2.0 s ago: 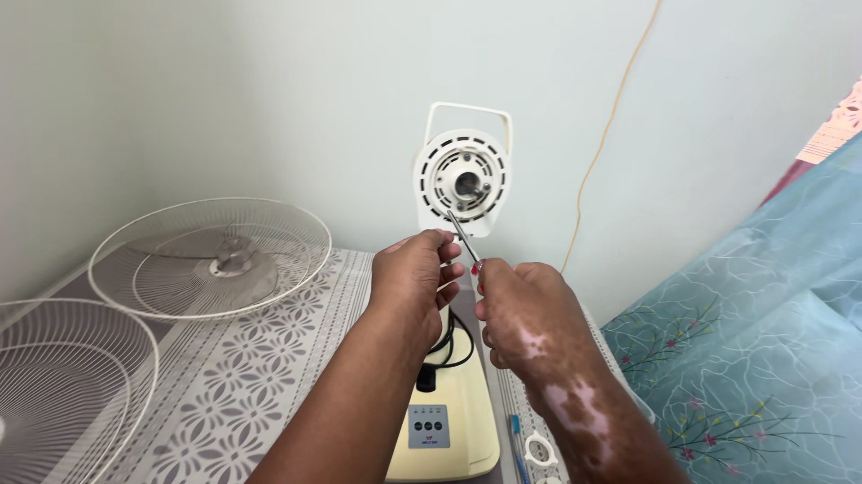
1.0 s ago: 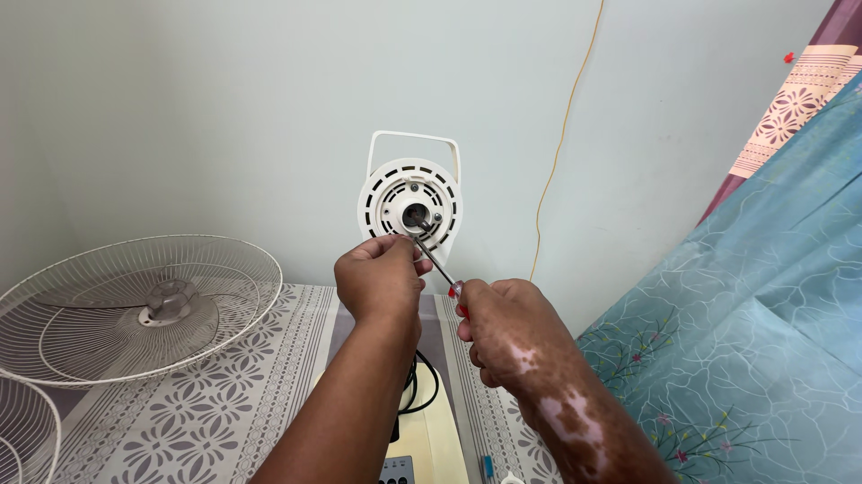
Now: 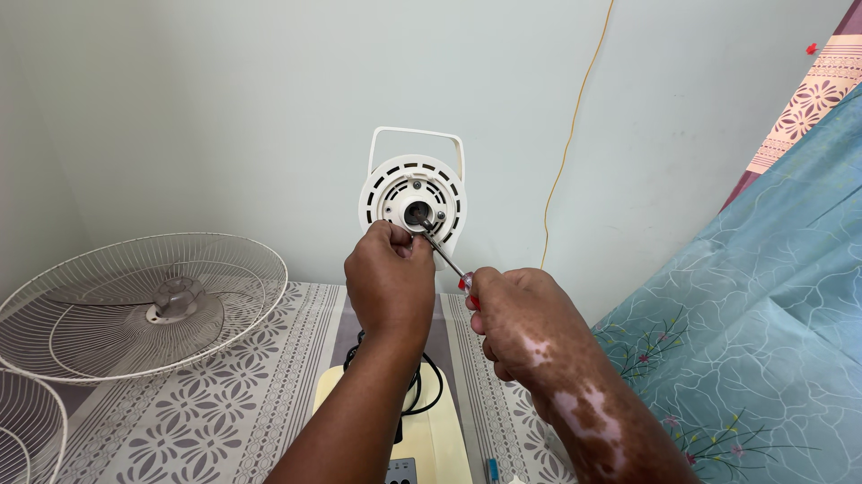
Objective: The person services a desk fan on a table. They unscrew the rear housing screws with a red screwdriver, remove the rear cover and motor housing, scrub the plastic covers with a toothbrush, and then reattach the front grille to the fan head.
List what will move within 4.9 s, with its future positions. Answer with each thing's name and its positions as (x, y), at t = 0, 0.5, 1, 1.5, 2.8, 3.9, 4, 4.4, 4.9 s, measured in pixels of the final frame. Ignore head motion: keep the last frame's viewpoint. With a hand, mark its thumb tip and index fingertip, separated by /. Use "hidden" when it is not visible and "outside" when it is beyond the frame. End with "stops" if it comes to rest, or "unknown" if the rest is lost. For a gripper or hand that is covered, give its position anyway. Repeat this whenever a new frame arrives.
red-handled screwdriver: (466, 281) (465, 280) (469, 280) (466, 282) (441, 300) outside outside outside outside
small metal screw: (414, 235) (413, 236) (412, 237) (411, 238) (381, 266) hidden hidden hidden outside
left hand: (420, 241)/(412, 250) (418, 240)/(413, 250) (419, 240)/(411, 248) (418, 244)/(410, 248) (391, 259)/(381, 271) outside outside outside outside
right hand: (475, 278)/(477, 314) (475, 277)/(475, 314) (477, 276)/(479, 314) (476, 278)/(478, 313) (451, 298)/(455, 333) outside outside outside outside

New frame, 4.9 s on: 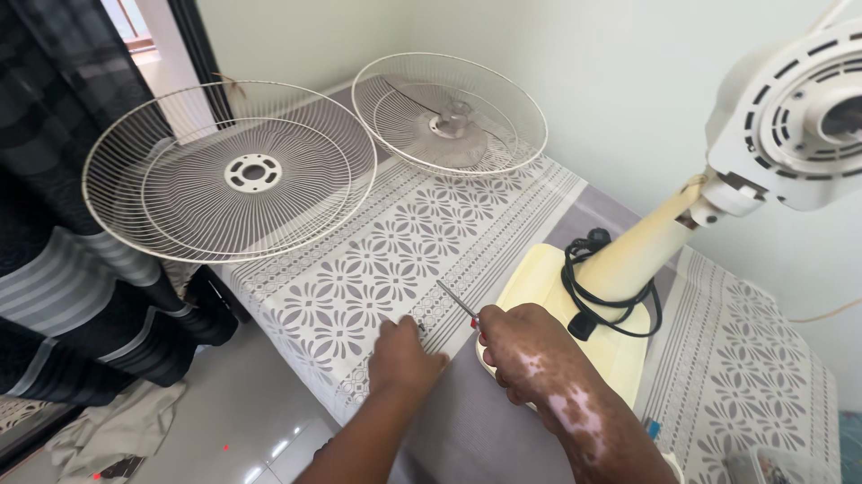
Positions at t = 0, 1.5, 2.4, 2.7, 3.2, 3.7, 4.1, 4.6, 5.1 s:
red-handled screwdriver: (475, 319) (632, 254) outside outside outside outside (833, 264) (707, 286) (563, 288)
left hand: (443, 361)/(413, 337) (572, 206)/(564, 217) (793, 179)/(808, 169) (787, 162)/(805, 154) (812, 145)/(804, 157) (822, 139)/(806, 157) (777, 161)/(766, 169) (650, 197)/(651, 208) (516, 223)/(516, 231)
right hand: (488, 319)/(481, 353) (643, 255)/(629, 297) outside outside/(836, 305) outside/(838, 294) outside/(842, 297) (853, 264)/(807, 319) (725, 299)/(704, 342) (573, 290)/(567, 333)

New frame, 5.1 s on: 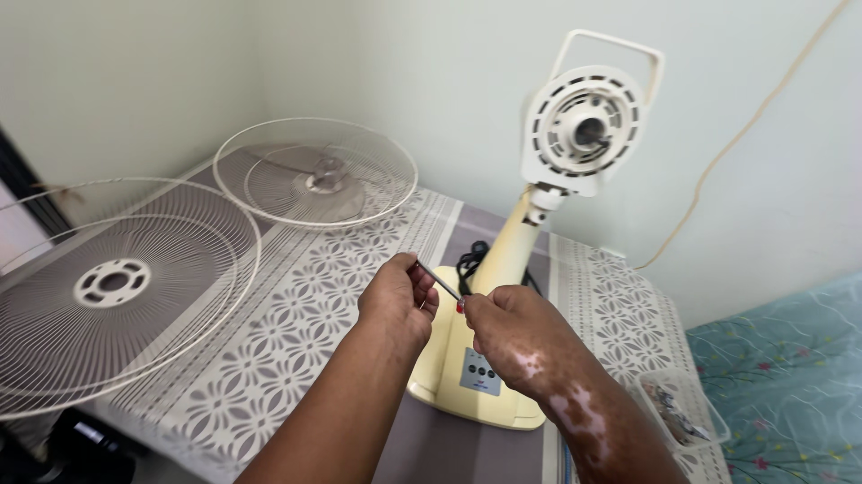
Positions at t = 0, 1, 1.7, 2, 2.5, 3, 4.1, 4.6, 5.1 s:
red-handled screwdriver: (461, 302) (393, 404) (421, 340) (455, 309) (529, 231) (618, 168) (638, 150) (640, 149) (649, 151)
left hand: (411, 255)/(413, 263) (350, 382)/(352, 389) (382, 312)/(385, 322) (419, 273)/(425, 277) (503, 193)/(505, 205) (605, 144)/(602, 159) (631, 123)/(629, 152) (635, 118)/(633, 146) (657, 95)/(625, 163)
right hand: (469, 301)/(476, 339) (403, 396)/(417, 437) (430, 340)/(434, 370) (464, 308)/(462, 338) (532, 245)/(518, 274) (616, 184)/(602, 189) (655, 152)/(639, 157) (659, 157)/(645, 158) (637, 156)/(653, 141)

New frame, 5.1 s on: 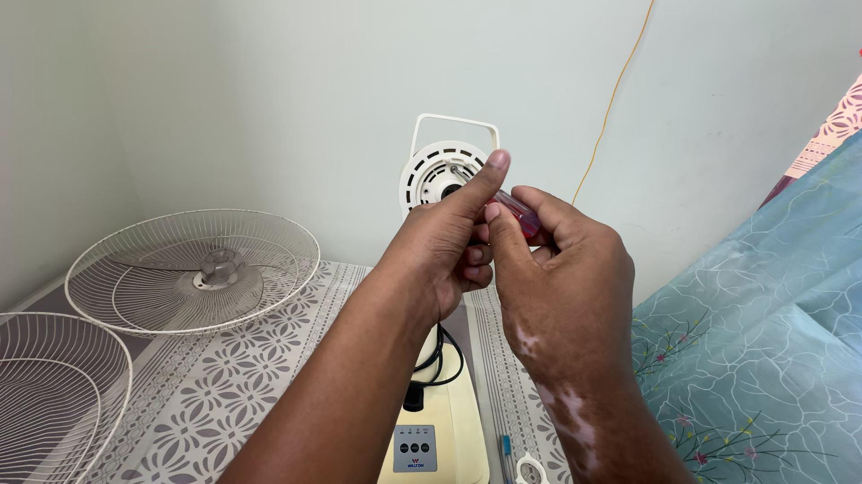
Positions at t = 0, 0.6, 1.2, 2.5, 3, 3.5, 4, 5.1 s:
red-handled screwdriver: (506, 206) (515, 206) (506, 186) (511, 191) (505, 195) (507, 202) (513, 200) (516, 196)
left hand: (501, 160)/(491, 218) (500, 170)/(515, 189) (477, 160)/(511, 194) (496, 166)/(519, 187) (489, 171)/(504, 186) (487, 159)/(515, 196) (493, 180)/(509, 196) (493, 173)/(511, 190)
right hand: (496, 213)/(508, 197) (517, 218)/(509, 193) (518, 192)/(531, 186) (514, 199)/(537, 207) (504, 213)/(537, 167) (513, 228)/(513, 187) (515, 207)/(535, 205) (499, 206)/(543, 189)

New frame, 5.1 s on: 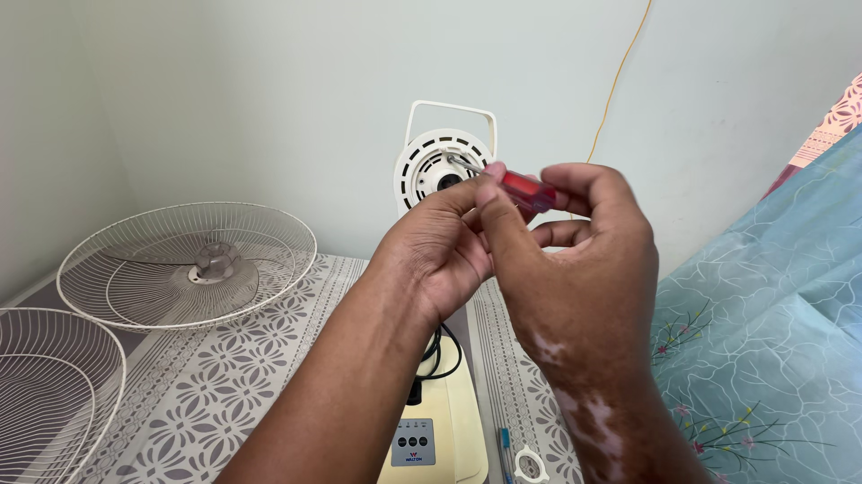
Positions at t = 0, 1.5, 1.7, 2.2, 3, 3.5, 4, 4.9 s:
right hand: (497, 196)/(541, 178) (532, 171)/(546, 180) (526, 199)/(538, 170) (523, 190)/(542, 166) (524, 217)/(506, 169) (515, 199)/(532, 178) (521, 182)/(540, 186) (503, 200)/(502, 165)

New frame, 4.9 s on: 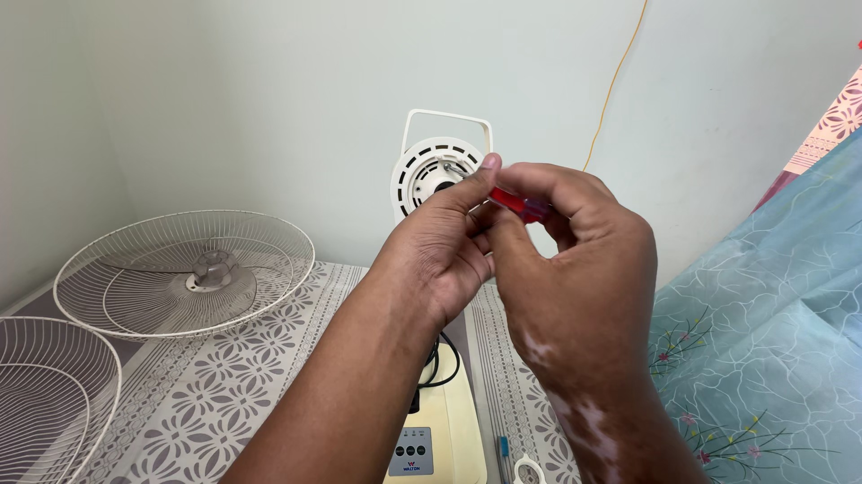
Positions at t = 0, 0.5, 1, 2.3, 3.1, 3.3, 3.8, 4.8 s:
red-handled screwdriver: (506, 200) (509, 190) (516, 189) (518, 189) (527, 185) (531, 187) (523, 175) (526, 151)
left hand: (488, 156)/(505, 177) (488, 158)/(497, 183) (486, 163)/(501, 185) (485, 192)/(503, 199) (450, 160)/(459, 173) (450, 163)/(458, 174) (437, 167)/(452, 171) (435, 177)/(445, 177)
right hand: (498, 207)/(497, 172) (521, 212)/(521, 178) (529, 210)/(534, 179) (526, 200)/(537, 187) (536, 200)/(528, 181) (548, 204)/(531, 176) (548, 157)/(577, 141) (540, 160)/(567, 118)

